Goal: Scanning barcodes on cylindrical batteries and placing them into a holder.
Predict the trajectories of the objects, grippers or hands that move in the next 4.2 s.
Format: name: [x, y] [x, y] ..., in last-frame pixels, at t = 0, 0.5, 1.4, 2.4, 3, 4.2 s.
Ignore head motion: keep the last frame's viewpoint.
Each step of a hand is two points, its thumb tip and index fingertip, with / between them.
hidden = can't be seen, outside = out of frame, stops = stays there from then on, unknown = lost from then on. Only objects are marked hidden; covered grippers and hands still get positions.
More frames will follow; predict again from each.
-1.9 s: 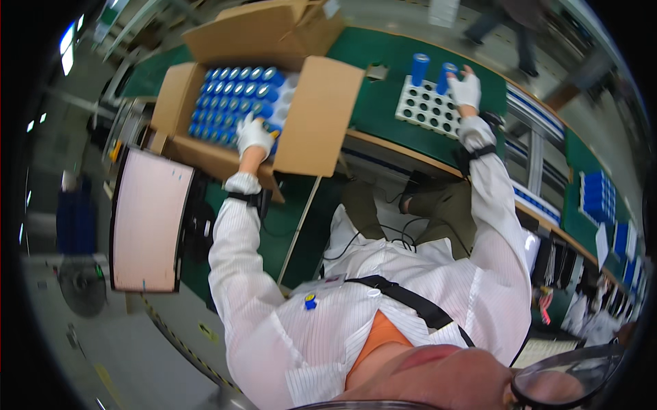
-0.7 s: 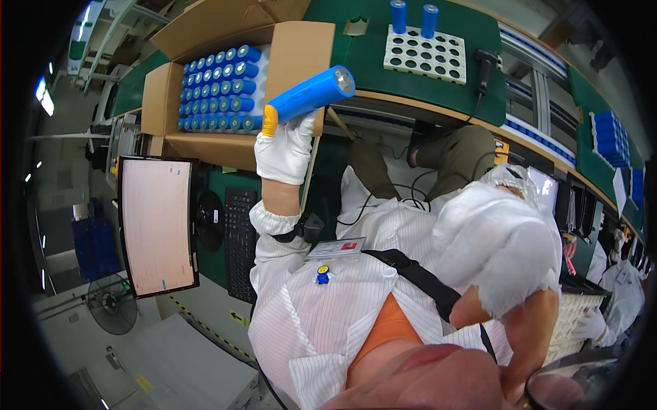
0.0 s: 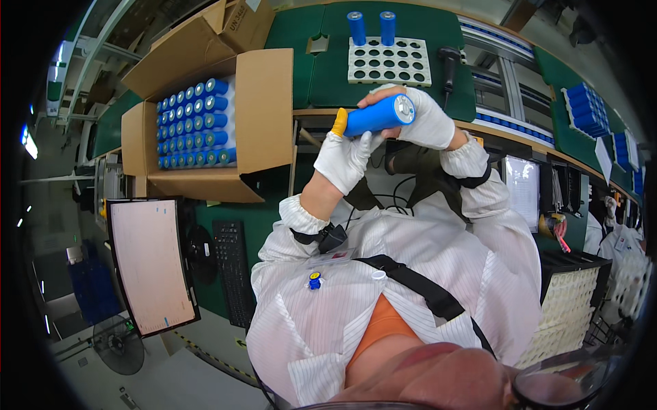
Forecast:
blue cylindrical battery: [377, 116] [427, 32] [419, 32] stops
blue cylindrical battery: [228, 156] [228, 156] [228, 158] [270, 122] [317, 101] [361, 34]
left hand: [334, 111]/[373, 114] [216, 152]/[207, 141] [232, 163]/[218, 158] [250, 143]/[267, 125] [252, 145]/[264, 135] [214, 83]/[200, 82]
right hand: [380, 140]/[365, 98] [418, 27]/[437, 26] [408, 31]/[424, 29] [268, 131]/[272, 101] [327, 109]/[320, 82] [348, 38]/[370, 34]

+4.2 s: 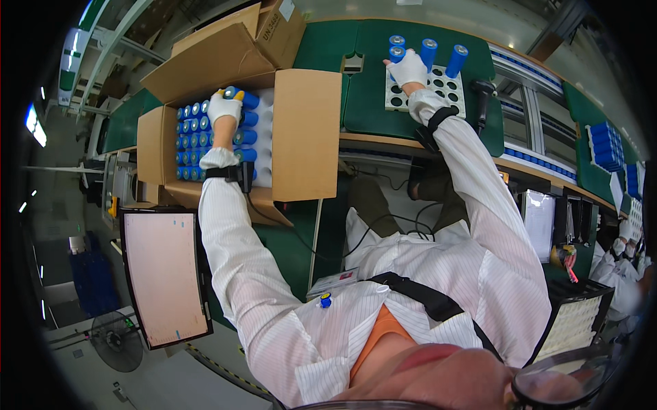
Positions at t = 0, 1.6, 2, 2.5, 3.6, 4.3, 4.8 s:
blue cylindrical battery: [242, 97] [348, 148] [351, 167] [397, 89] [427, 65] stops
blue cylindrical battery: [247, 119] [247, 119] [247, 119] hidden [223, 117] [286, 168] [314, 156]
left hand: [242, 94]/[226, 92] [322, 176]/[316, 148] [348, 191]/[318, 168] [273, 138]/[258, 119] [215, 117]/[203, 112] [254, 193]/[261, 170] [271, 182]/[284, 159]
right hand: [384, 60]/[405, 58] [357, 147]/[351, 120] [346, 165]/[350, 138] [400, 81]/[407, 79] [417, 63]/[436, 61] [416, 62]/[434, 60] [415, 38]/[430, 42]

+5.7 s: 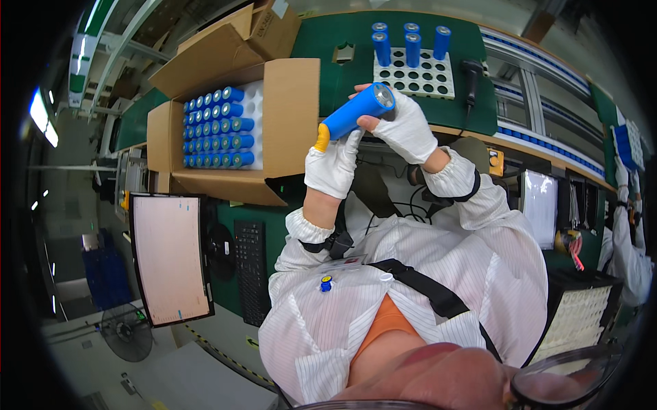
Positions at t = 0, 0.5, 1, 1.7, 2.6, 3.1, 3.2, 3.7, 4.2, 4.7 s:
blue cylindrical battery: [357, 111] [415, 87] [444, 50] stops
blue cylindrical battery: [242, 124] [242, 124] [242, 124] [242, 125] [246, 135] [362, 120] [372, 121] [378, 107] [390, 57] [384, 56]
left hand: [322, 127]/[337, 115] [341, 125]/[364, 117] [253, 124]/[239, 116] [247, 128]/[235, 120] [251, 151]/[236, 144] [324, 134]/[352, 120] [336, 133]/[363, 122] [357, 136]/[384, 133] [225, 142]/[216, 135] [250, 144]/[238, 134]
right hand: [356, 121]/[357, 90] [412, 87]/[422, 78] [435, 45]/[449, 48] [433, 48]/[450, 50] [433, 50]/[449, 52] [391, 136]/[389, 92] [377, 142]/[382, 102] [378, 101]/[386, 91] [380, 55]/[398, 49] [374, 56]/[394, 53]

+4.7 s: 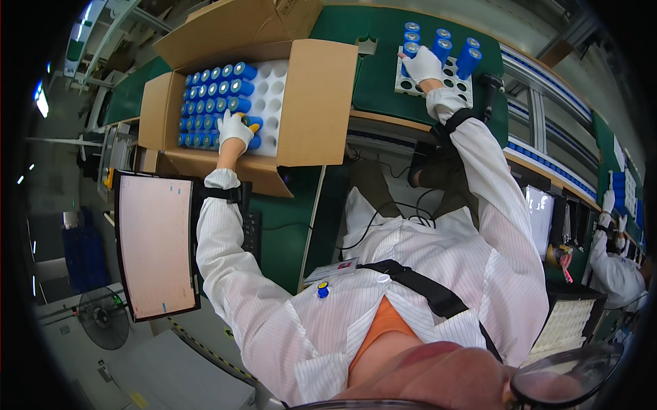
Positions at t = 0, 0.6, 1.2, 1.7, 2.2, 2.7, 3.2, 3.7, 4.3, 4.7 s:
blue cylindrical battery: [250, 123] [227, 120] [321, 101] [400, 118] [444, 60] [442, 62] [440, 64] [443, 62] [436, 61] [437, 62]
blue cylindrical battery: [253, 142] [253, 142] [253, 142] [253, 142] [253, 142] [253, 142] [253, 142] [249, 143] [242, 135] [347, 131]
left hand: [255, 128]/[243, 115] [213, 123]/[203, 122] [290, 125]/[304, 107] [352, 127]/[385, 121] [246, 120]/[238, 110] [251, 137]/[234, 119] [254, 146]/[239, 140] [251, 141]/[234, 139] [218, 160]/[229, 142] [304, 150]/[322, 132]
right hand: [398, 54]/[418, 55] [399, 57]/[416, 60] [385, 106]/[380, 73] [400, 124]/[401, 97] [435, 53]/[450, 55] [430, 58]/[446, 60] [433, 62]/[447, 64] [433, 62]/[448, 62] [426, 62]/[441, 64] [428, 61]/[441, 64]

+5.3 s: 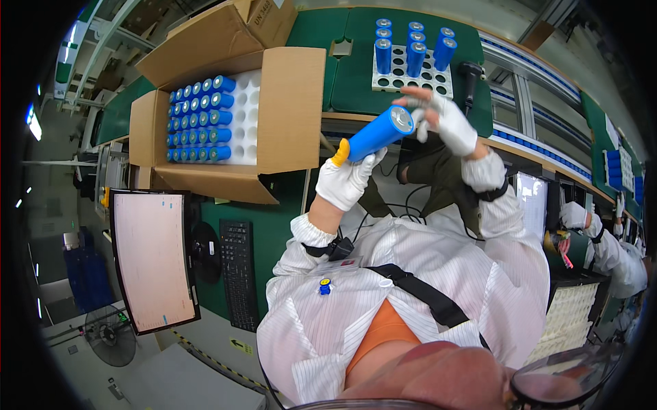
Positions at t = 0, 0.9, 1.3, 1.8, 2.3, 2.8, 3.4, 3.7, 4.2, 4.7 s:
blue cylindrical battery: [379, 134] [454, 68] [447, 64] stops
blue cylindrical battery: [224, 84] [224, 84] [224, 84] [224, 84] [224, 84] [224, 84] [220, 81] [218, 94] [330, 108] [394, 62]
left hand: [337, 139]/[368, 134] [257, 162]/[265, 141] [218, 137]/[208, 130] [222, 137]/[211, 135] [224, 133]/[213, 131] [222, 88]/[210, 82] [221, 74]/[206, 78] [194, 111]/[207, 98] [293, 143]/[282, 122] [229, 124]/[213, 109]
right hand: [424, 113]/[405, 89] [445, 63]/[456, 62] [437, 59]/[451, 61] [437, 63]/[452, 64] [436, 66]/[451, 64] [447, 114]/[447, 115] [445, 111]/[444, 113] [397, 102]/[392, 90] [335, 104]/[341, 90] [381, 62]/[401, 57]

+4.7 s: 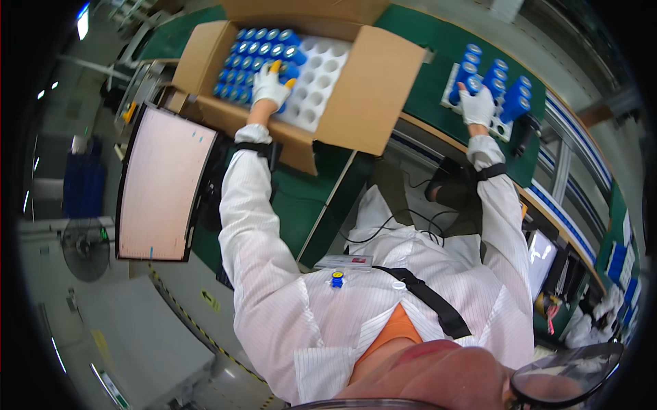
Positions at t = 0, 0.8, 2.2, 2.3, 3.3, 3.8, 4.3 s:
blue cylindrical battery: [295, 55] [294, 56] [465, 164] [467, 167] [489, 105] stops
left hand: [290, 81]/[279, 61] [295, 61]/[285, 50] [412, 143]/[438, 154] [417, 144]/[442, 161] [281, 95]/[263, 77] [279, 93]/[267, 79] [283, 82]/[269, 66]
right hand: [458, 83]/[476, 86] [451, 83]/[464, 89] [456, 180]/[461, 138] [456, 184]/[462, 142] [479, 98]/[497, 104] [476, 97]/[495, 101] [498, 126]/[498, 133]

